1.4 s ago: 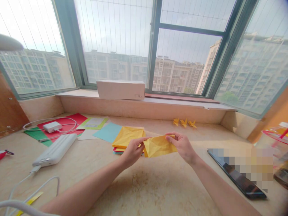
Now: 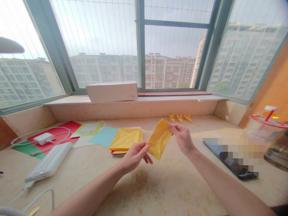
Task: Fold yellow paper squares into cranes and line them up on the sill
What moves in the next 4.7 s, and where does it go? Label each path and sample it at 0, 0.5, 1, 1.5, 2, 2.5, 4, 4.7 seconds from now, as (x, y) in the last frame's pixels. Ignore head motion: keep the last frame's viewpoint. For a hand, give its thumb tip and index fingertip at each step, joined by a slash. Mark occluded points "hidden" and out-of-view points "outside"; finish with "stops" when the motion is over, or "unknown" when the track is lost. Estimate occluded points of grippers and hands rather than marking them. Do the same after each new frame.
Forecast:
creased yellow origami paper: (159, 139) (158, 137) (159, 137) (154, 138) (154, 137) (153, 137) (151, 147) (146, 136)
left hand: (151, 146)/(154, 152) (147, 145)/(147, 140) (149, 148)/(151, 138) (144, 149)/(149, 134) (144, 146)/(146, 133) (140, 146)/(145, 135) (152, 143)/(152, 147) (146, 138)/(148, 149)
right hand: (169, 125)/(167, 129) (169, 125)/(167, 128) (168, 125)/(167, 130) (165, 127)/(164, 130) (165, 128)/(164, 129) (165, 128)/(165, 129) (156, 146)/(153, 142) (157, 147)/(157, 134)

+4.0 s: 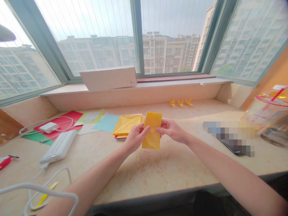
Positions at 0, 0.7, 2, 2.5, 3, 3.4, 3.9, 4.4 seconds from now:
creased yellow origami paper: (152, 130) (147, 121) (146, 122) (146, 120) (145, 119) (144, 120) (144, 120) (148, 122)
left hand: (153, 127)/(153, 131) (147, 123)/(149, 133) (154, 130)/(157, 130) (150, 125)/(153, 125) (149, 125)/(152, 126) (150, 126)/(153, 129) (150, 126)/(152, 130) (152, 128)/(152, 136)
right hand: (157, 130)/(153, 126) (158, 130)/(158, 118) (159, 124)/(159, 124) (160, 123)/(159, 112) (160, 124)/(162, 121) (160, 123)/(163, 121) (161, 121)/(158, 117) (158, 126)/(157, 125)

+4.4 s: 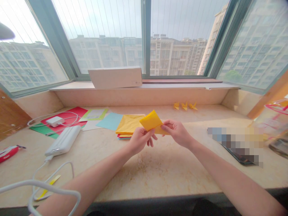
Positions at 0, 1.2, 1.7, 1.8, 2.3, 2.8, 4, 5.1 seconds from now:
creased yellow origami paper: (153, 122) (154, 121) (154, 120) (155, 120) (156, 123) (150, 132) (155, 128) (153, 131)
left hand: (156, 129)/(156, 137) (154, 128)/(155, 127) (153, 126)/(154, 129) (154, 127)/(154, 130) (154, 127)/(153, 131) (151, 129)/(150, 127) (157, 131)/(155, 130) (151, 135)/(154, 135)
right hand: (162, 127)/(161, 127) (163, 125)/(159, 124) (163, 125)/(162, 118) (163, 124)/(160, 117) (162, 125)/(157, 118) (155, 135)/(150, 130) (157, 131)/(153, 127) (153, 137)/(152, 123)

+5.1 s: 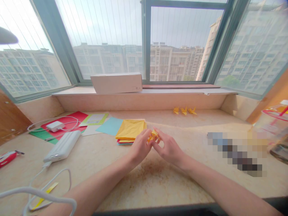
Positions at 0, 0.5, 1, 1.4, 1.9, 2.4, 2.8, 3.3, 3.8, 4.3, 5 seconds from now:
creased yellow origami paper: (153, 136) (153, 136) (153, 138) (154, 138) (162, 137) (159, 145) (158, 140) (157, 139) (155, 135) (155, 137) (153, 130)
left hand: (152, 141)/(154, 141) (149, 138)/(152, 137) (150, 137)/(151, 127) (152, 137)/(152, 126) (162, 147)/(158, 126) (157, 133)/(159, 139) (155, 131)/(156, 134) (156, 133)/(156, 134) (160, 137)/(159, 135) (159, 136)/(154, 134) (151, 128)/(149, 134)
right hand: (153, 143)/(153, 128) (153, 140)/(152, 127) (158, 137)/(152, 130) (161, 137)/(153, 134) (163, 136)/(161, 133) (162, 139)/(156, 140) (167, 135)/(157, 135) (163, 130)/(158, 128) (163, 128)/(160, 129) (159, 132)/(156, 128) (162, 133)/(157, 125)

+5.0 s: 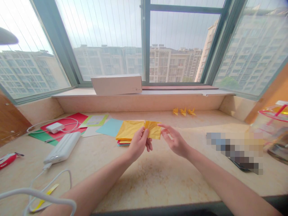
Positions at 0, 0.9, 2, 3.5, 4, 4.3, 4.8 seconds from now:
creased yellow origami paper: (153, 130) (154, 131) (160, 132) (159, 128) stops
left hand: (151, 129)/(149, 134) (152, 130)/(149, 134) (161, 139)/(162, 141) (155, 135)/(155, 135) (154, 135)/(154, 134) (153, 134)/(153, 136) (155, 135)/(153, 137)
right hand: (162, 133)/(157, 125) (158, 141)/(154, 136) (164, 130)/(163, 133) (161, 132)/(161, 135) (163, 130)/(162, 134) stops

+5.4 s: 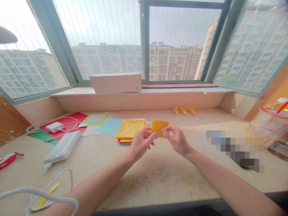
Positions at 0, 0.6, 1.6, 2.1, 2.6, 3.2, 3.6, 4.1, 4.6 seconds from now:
creased yellow origami paper: (159, 128) (159, 129) (160, 135) (162, 136) (162, 136) (160, 134) (161, 131) (160, 131) (156, 134)
left hand: (157, 133)/(155, 132) (155, 133)/(155, 136) (157, 135)/(157, 129) (157, 133)/(160, 131) (156, 133)/(158, 131) (155, 132)/(156, 130) (157, 134)/(158, 141) (155, 133)/(155, 139) (156, 133)/(156, 142)
right hand: (162, 130)/(165, 135) (164, 127)/(165, 119) (163, 134)/(163, 134) (164, 132)/(163, 134) (166, 129)/(161, 131) (162, 130)/(160, 127) (164, 128)/(163, 122) (163, 128)/(166, 121) (159, 132)/(159, 129)

